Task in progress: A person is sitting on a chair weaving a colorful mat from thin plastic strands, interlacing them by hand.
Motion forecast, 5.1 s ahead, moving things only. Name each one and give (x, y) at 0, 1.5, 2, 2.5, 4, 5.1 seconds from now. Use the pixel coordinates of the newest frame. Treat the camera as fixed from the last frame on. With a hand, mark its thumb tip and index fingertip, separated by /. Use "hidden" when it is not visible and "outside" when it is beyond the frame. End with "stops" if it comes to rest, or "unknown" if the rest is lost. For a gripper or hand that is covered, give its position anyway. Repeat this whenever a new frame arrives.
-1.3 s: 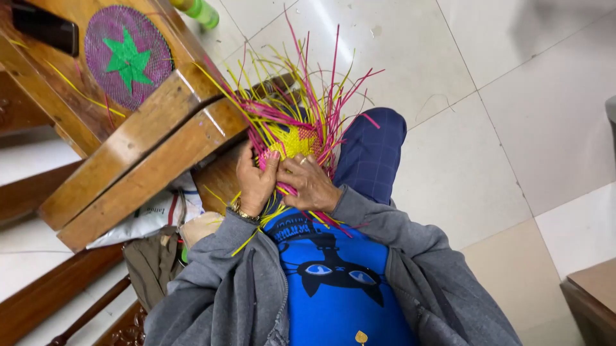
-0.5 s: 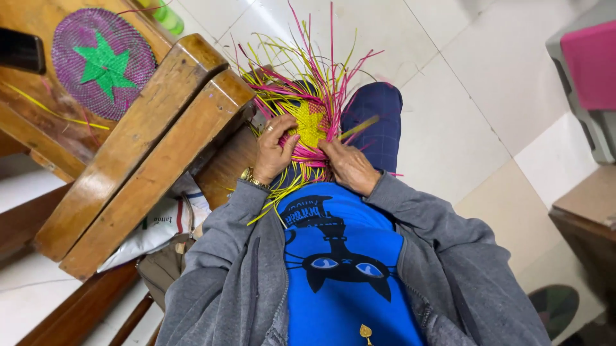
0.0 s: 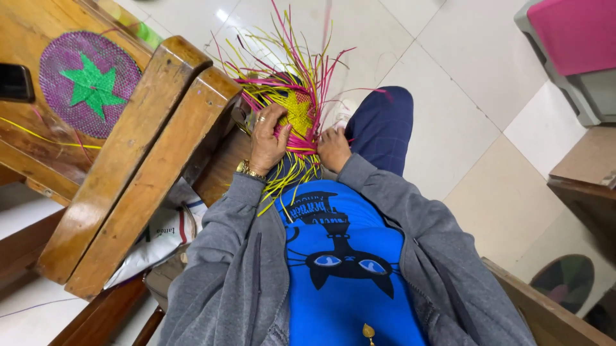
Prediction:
pink and yellow woven mat: (294, 117) (290, 116) (294, 115) (322, 115) (306, 109) (286, 102)
long pink plastic strand: hidden hidden hidden hidden (487, 230) (390, 126)
left hand: (290, 124)/(287, 110) (289, 114)/(282, 111) (299, 111)/(288, 107) (332, 106)/(318, 106) (316, 113)/(300, 103) (312, 162)/(315, 168)
right hand: (321, 148)/(322, 142) (317, 159)/(316, 153) (321, 156)/(320, 153) (495, 217)/(509, 214) (487, 267)/(484, 263) (344, 143)/(337, 138)

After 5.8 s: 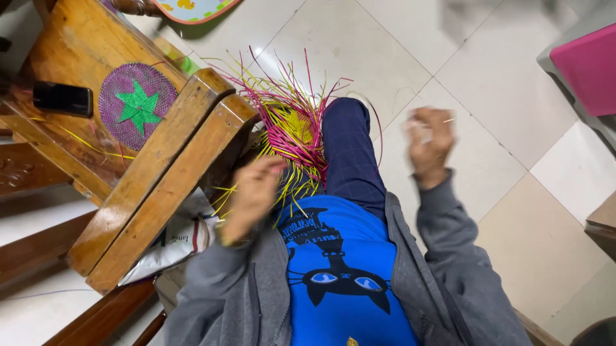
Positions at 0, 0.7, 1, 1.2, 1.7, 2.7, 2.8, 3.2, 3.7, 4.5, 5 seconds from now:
pink and yellow woven mat: (292, 131) (292, 131) (292, 131) (292, 131) (292, 131) (292, 131) (292, 131) (292, 131) (292, 131) (299, 127) (310, 127)
long pink plastic strand: (378, 123) (374, 164) (372, 181) (313, 173) (348, 125) (369, 78) (381, 79) (387, 127) (317, 148) (328, 110) (364, 112)
left hand: (278, 168)/(288, 162) (286, 170)/(289, 170) (301, 174)/(307, 172) (304, 182)/(312, 183) (263, 182)/(271, 182) (325, 151)/(327, 154) (321, 159)/(323, 161) (301, 178)/(305, 177) (313, 155)/(316, 150) (283, 136)/(283, 135) (297, 120)/(288, 120)
right hand: (412, 121)/(413, 115) (342, 154)/(344, 148) (315, 171)/(308, 165) (312, 171)/(312, 167) (396, 102)/(395, 101) (361, 93)/(359, 91) (373, 88)/(373, 86) (395, 88)/(396, 87) (315, 143)/(312, 144) (298, 142)/(307, 124) (308, 145)/(318, 129)

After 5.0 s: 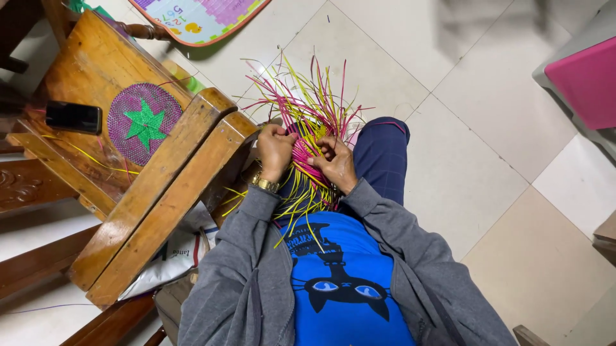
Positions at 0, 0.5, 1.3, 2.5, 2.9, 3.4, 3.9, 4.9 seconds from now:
pink and yellow woven mat: (309, 142) (308, 145) (303, 171) (294, 170) (297, 169) (296, 165) (297, 166) (293, 171)
left hand: (296, 136)/(288, 135) (303, 138)/(301, 140) (286, 170)/(286, 174) (290, 164)/(290, 167) (289, 165)/(288, 169) (289, 166)/(284, 175) (289, 164)/(289, 168) (286, 160)/(287, 162)
right hand: (306, 160)/(317, 144) (305, 164)/(316, 147) (311, 178)/(311, 148) (297, 174)/(297, 171) (298, 173)/(296, 175) (289, 153)/(285, 153) (295, 163)/(297, 161) (285, 173)/(281, 163)

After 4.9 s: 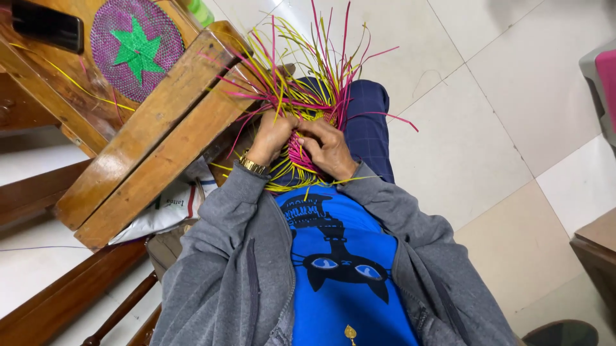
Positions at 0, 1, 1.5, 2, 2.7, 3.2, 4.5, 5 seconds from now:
left hand: (298, 119)/(298, 122) (300, 123)/(299, 133) (299, 125)/(298, 133) (289, 124)/(277, 127) (280, 131)/(286, 123) (295, 128)/(287, 130) (301, 127)/(306, 129) (301, 128)/(303, 133)
right hand: (298, 137)/(296, 126) (316, 136)/(316, 136) (373, 108)/(371, 97) (307, 134)/(303, 131) (309, 133)/(304, 131) (312, 135)/(299, 127) (308, 141)/(304, 138) (313, 119)/(311, 124)

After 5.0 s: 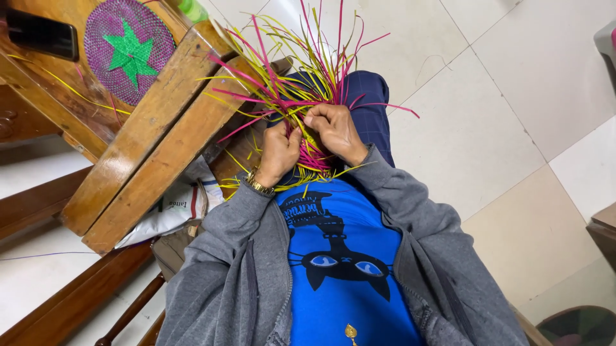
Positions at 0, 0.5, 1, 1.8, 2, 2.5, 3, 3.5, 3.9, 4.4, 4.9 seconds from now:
left hand: (297, 127)/(299, 132) (297, 128)/(299, 132) (299, 124)/(301, 126) (303, 127)/(303, 131) (299, 130)/(300, 135) (304, 126)/(304, 131) (309, 107)/(307, 106) (303, 131)/(293, 125) (304, 129)/(306, 135) (306, 137)/(305, 142) (309, 132)/(311, 130)
right hand: (308, 117)/(307, 123) (336, 103)/(321, 108) (307, 127)/(305, 124) (307, 116)/(305, 116) (295, 115)/(289, 115) (317, 144)/(312, 143) (311, 145)/(315, 141) (313, 143)/(320, 136) (319, 132)/(317, 127) (310, 123)/(301, 122) (317, 130)/(310, 126)

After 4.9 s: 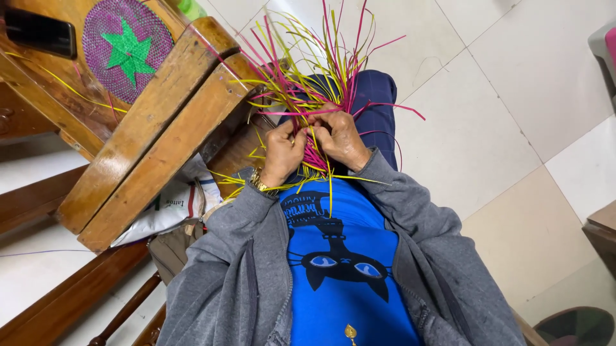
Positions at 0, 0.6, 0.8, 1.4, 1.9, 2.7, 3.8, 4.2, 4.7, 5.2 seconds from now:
left hand: (307, 129)/(308, 128) (305, 127)/(309, 132) (302, 140)/(305, 139) (308, 123)/(303, 124) (276, 111)/(277, 120) (290, 138)/(295, 143) (291, 136)/(297, 133) (294, 133)/(298, 138) (298, 131)/(300, 131) (299, 131)/(298, 136)
right hand: (314, 127)/(308, 123) (311, 138)/(309, 137) (308, 124)/(303, 124) (315, 150)/(322, 137) (311, 155)/(319, 139) (309, 143)/(298, 126) (289, 127)/(287, 129) (304, 142)/(297, 138) (298, 127)/(290, 120) (291, 126)/(282, 125)

